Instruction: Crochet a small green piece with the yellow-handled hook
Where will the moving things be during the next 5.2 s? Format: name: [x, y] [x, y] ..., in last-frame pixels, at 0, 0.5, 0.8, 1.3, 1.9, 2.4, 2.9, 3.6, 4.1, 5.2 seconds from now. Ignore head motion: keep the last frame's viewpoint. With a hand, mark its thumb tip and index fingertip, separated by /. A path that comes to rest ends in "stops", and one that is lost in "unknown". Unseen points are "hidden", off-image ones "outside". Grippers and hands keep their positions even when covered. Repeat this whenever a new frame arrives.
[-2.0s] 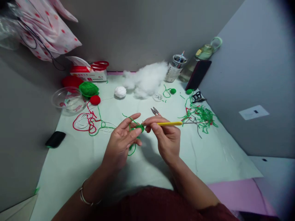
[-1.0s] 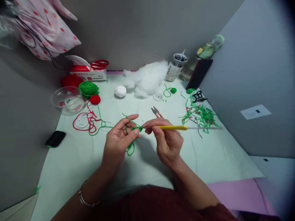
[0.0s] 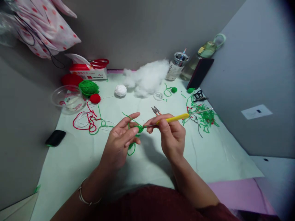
yellow-handled crochet hook: [175, 118] [175, 129] [176, 117] [171, 119] [172, 117] [177, 122] [170, 134] [172, 116] [155, 150] [157, 147]
loose bundle of green working yarn: [132, 147] [135, 146] [133, 146] [132, 148] [131, 146] [133, 146] [142, 145] [130, 147] hidden hidden
left hand: [141, 127]/[139, 114] [138, 124]/[138, 115] [139, 124]/[141, 116] [142, 126]/[137, 109] [140, 127]/[135, 109] [140, 125]/[138, 113] [142, 126]/[144, 118] [142, 127]/[141, 116] [144, 127]/[143, 117] [145, 127]/[145, 120]
right hand: [160, 120]/[151, 124] [153, 126]/[143, 125] [162, 116]/[153, 120] [155, 119]/[147, 122] [157, 119]/[150, 123] [160, 121]/[151, 123] [149, 127]/[142, 124] [159, 119]/[151, 124] [145, 131]/[136, 130] [144, 131]/[136, 128]

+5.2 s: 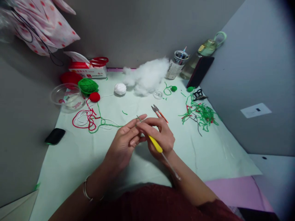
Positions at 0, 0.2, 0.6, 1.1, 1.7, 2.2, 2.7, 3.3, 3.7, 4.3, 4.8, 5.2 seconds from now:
yellow-handled crochet hook: [156, 145] [172, 117] [168, 114] [161, 141] [164, 130] [165, 119] [168, 125] [170, 119] [170, 114] [164, 138] [166, 118] [163, 119]
small green crochet piece: hidden [136, 124] [141, 126] [138, 127] [139, 126] [140, 126] [135, 126] [140, 127] [138, 129] [142, 130] [139, 128] [136, 128]
loose bundle of green working yarn: hidden [133, 145] [130, 145] [130, 146] [131, 145] [130, 145] [130, 144] [132, 146] [133, 146] [141, 144] [133, 145] [130, 145]
left hand: [144, 125]/[144, 118] [139, 123]/[138, 113] [142, 126]/[142, 115] [142, 126]/[136, 112] [143, 125]/[139, 112] [141, 125]/[139, 112] [139, 125]/[135, 113] [140, 125]/[138, 112] [142, 126]/[143, 115] [144, 126]/[144, 117] [139, 126]/[139, 115] [138, 124]/[137, 116]
right hand: [143, 129]/[135, 125] [155, 118]/[147, 119] [156, 114]/[149, 118] [144, 131]/[136, 128] [144, 125]/[137, 123] [149, 118]/[143, 119] [149, 124]/[142, 123] [152, 119]/[144, 122] [159, 114]/[151, 118] [145, 128]/[139, 123] [151, 119]/[145, 118] [147, 120]/[144, 118]

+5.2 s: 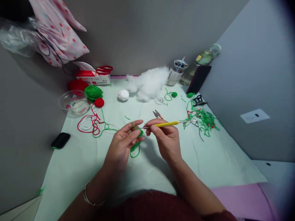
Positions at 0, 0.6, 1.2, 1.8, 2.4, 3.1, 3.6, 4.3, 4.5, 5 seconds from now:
yellow-handled crochet hook: [166, 125] [181, 145] [175, 136] [173, 125] [184, 130] [176, 129] [178, 131] [182, 133] [181, 133] [179, 133]
small green crochet piece: [141, 133] [142, 139] [150, 138] [147, 136] stops
loose bundle of green working yarn: [135, 149] [138, 155] [138, 154] [137, 153] [139, 152] [136, 151] stops
left hand: [142, 129]/[141, 121] [146, 135]/[146, 124] [150, 136]/[145, 120] stops
right hand: [150, 125]/[148, 123] [156, 137]/[150, 136] [156, 132]/[150, 134] [162, 125]/[154, 129] [166, 130]/[159, 130] [160, 128]/[155, 129] [161, 131]/[156, 132] [163, 130]/[159, 131] [163, 132]/[158, 133] [161, 132]/[156, 133]

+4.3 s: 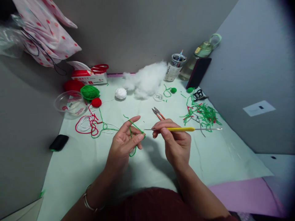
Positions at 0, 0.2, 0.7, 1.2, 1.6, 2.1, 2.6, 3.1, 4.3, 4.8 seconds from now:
yellow-handled crochet hook: [181, 130] [180, 130] [177, 130] [177, 132] [176, 133] [174, 141] [176, 140] [180, 145] [175, 127] [172, 125]
small green crochet piece: [143, 136] [143, 136] [143, 136] [143, 139] [144, 140] [148, 141] [146, 137] [143, 136] [145, 143] [153, 139]
loose bundle of green working yarn: [133, 150] [133, 150] [133, 151] [132, 150] [133, 151] [133, 151] [134, 151] [135, 152] hidden [132, 140]
left hand: [146, 132]/[140, 117] [145, 132]/[139, 118] [146, 132]/[139, 116] [146, 139]/[134, 110] [148, 140]/[134, 111] [152, 137]/[143, 118] [148, 134]/[144, 122] [145, 131]/[142, 129] [149, 138]/[148, 127] [126, 141]/[128, 135]
right hand: [161, 128]/[156, 129] [161, 130]/[155, 131] [159, 130]/[153, 131] [157, 132]/[151, 136] [154, 134]/[148, 138] [151, 137]/[147, 134] [154, 135]/[149, 133] [156, 136]/[151, 134] [162, 129]/[157, 132] [164, 124]/[158, 127]

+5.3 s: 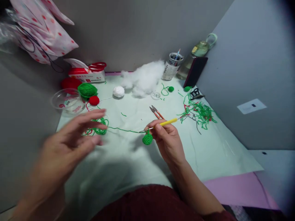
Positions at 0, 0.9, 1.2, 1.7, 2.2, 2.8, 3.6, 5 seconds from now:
yellow-handled crochet hook: [167, 123] [169, 122] [169, 121] [178, 138] [177, 128] [172, 133] [169, 121] [171, 128]
small green crochet piece: [147, 139] [144, 133] [141, 133] [138, 132] [139, 132] [141, 132] [143, 133] [144, 134]
loose bundle of green working yarn: [100, 126] [105, 131] stops
left hand: [104, 131]/[103, 114] [144, 132]/[143, 118] [141, 132]/[142, 118] [143, 132]/[138, 118] [142, 131]/[141, 117] [145, 132]/[143, 119] stops
right hand: [155, 124]/[150, 127] [155, 122]/[151, 124] [158, 121]/[152, 126] [154, 134]/[147, 132] [157, 128]/[150, 129] [149, 131]/[143, 129] [158, 122]/[152, 125] [155, 127]/[149, 128]

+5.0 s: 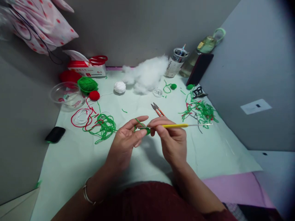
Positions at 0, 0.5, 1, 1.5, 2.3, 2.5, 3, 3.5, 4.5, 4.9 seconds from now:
yellow-handled crochet hook: [175, 126] [176, 123] [183, 128] [185, 130] [177, 124] [175, 147] [175, 130] [171, 126] [174, 127] [183, 131]
small green crochet piece: [147, 131] [142, 131] [142, 130] [140, 129] [140, 130] [140, 129] [143, 131] [145, 131] [145, 132] [140, 128]
left hand: [147, 128]/[147, 117] [144, 129]/[143, 118] [146, 129]/[146, 116] [146, 127]/[146, 118] [144, 130]/[143, 118] [144, 130]/[140, 116] [147, 130]/[142, 114] [145, 129]/[145, 117] stops
right hand: [158, 124]/[152, 125] [159, 125]/[152, 126] [160, 127]/[152, 127] [159, 127]/[152, 125] [159, 124]/[151, 126] [150, 136]/[142, 133] [152, 127]/[145, 126] [156, 125]/[150, 125] [157, 126]/[148, 126] [158, 129]/[152, 126]

